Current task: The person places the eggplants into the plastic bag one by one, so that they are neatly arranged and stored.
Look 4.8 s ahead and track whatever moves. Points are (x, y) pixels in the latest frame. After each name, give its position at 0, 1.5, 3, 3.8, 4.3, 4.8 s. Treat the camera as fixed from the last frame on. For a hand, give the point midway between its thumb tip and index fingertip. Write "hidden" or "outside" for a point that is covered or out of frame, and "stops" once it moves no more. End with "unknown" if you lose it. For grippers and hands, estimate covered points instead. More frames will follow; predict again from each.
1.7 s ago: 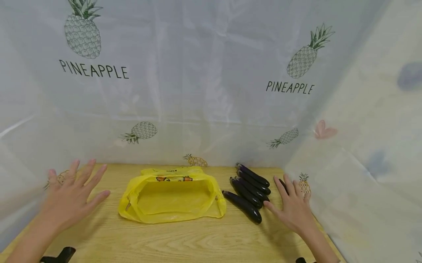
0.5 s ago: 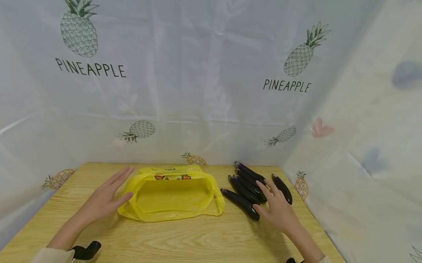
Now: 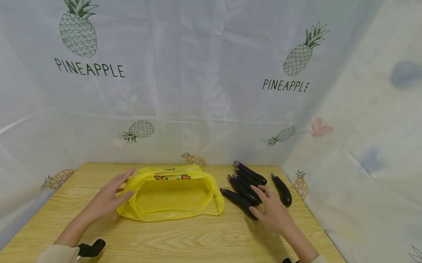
dark purple eggplant: (241, 202) (241, 202) (241, 201) (242, 191) (228, 193) (218, 189)
left hand: (132, 182) (136, 193) (139, 192) (142, 189) (146, 189) (148, 189)
right hand: (252, 199) (250, 208) (248, 211) (250, 202) (237, 204) (225, 198)

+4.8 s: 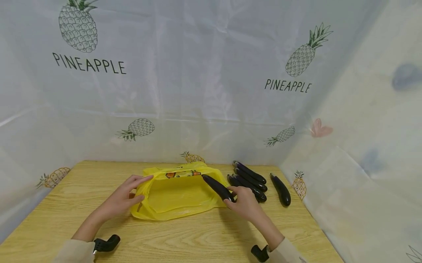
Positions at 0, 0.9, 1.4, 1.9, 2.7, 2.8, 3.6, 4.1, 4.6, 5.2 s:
dark purple eggplant: (220, 188) (212, 184) (211, 185) stops
right hand: (226, 198) (215, 190) (215, 192) (214, 190) (213, 190) (213, 190) (214, 190) (219, 189) (237, 189) (250, 196)

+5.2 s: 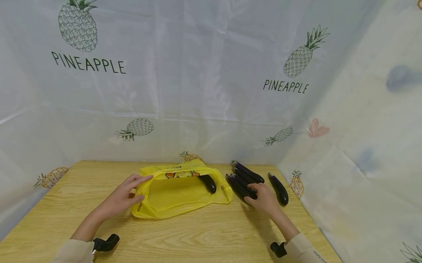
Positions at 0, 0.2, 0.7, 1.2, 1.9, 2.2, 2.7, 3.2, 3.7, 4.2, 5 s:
dark purple eggplant: (241, 188) (241, 188) (241, 188) (240, 189) (240, 190) (240, 190) (240, 190) (240, 191) (238, 189) (233, 190) (220, 192)
right hand: (248, 195) (249, 196) (248, 198) (248, 200) (248, 202) (248, 202) (248, 202) (247, 202) (247, 201) (242, 202) (228, 203)

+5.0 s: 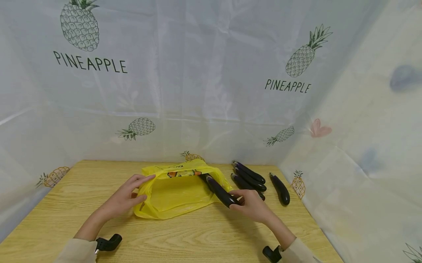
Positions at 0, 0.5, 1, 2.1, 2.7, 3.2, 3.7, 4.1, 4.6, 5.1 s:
dark purple eggplant: (222, 192) (216, 190) (211, 187) (207, 188) (204, 186) (204, 185) stops
right hand: (230, 203) (221, 199) (215, 196) (212, 196) (209, 194) (208, 192) stops

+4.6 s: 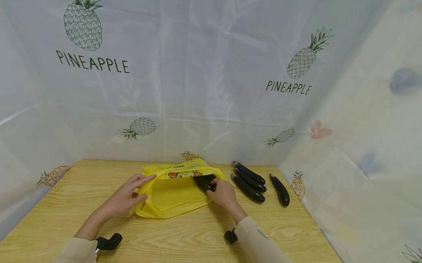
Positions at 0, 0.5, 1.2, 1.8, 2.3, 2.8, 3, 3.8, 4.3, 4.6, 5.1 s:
right hand: (209, 190) (209, 190) (213, 189) (236, 185) (254, 188) (256, 193) (256, 193) (255, 196) stops

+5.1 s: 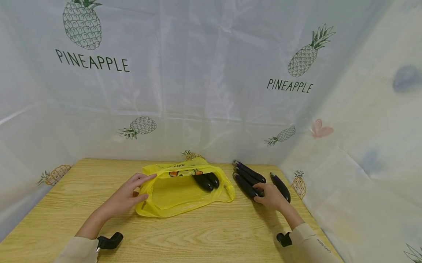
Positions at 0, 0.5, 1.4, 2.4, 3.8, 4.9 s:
dark purple eggplant: (247, 187) (247, 187) (245, 186) (229, 192) (206, 189) (197, 187)
right hand: (256, 196) (255, 196) (253, 195) (238, 199) (212, 194) (202, 192)

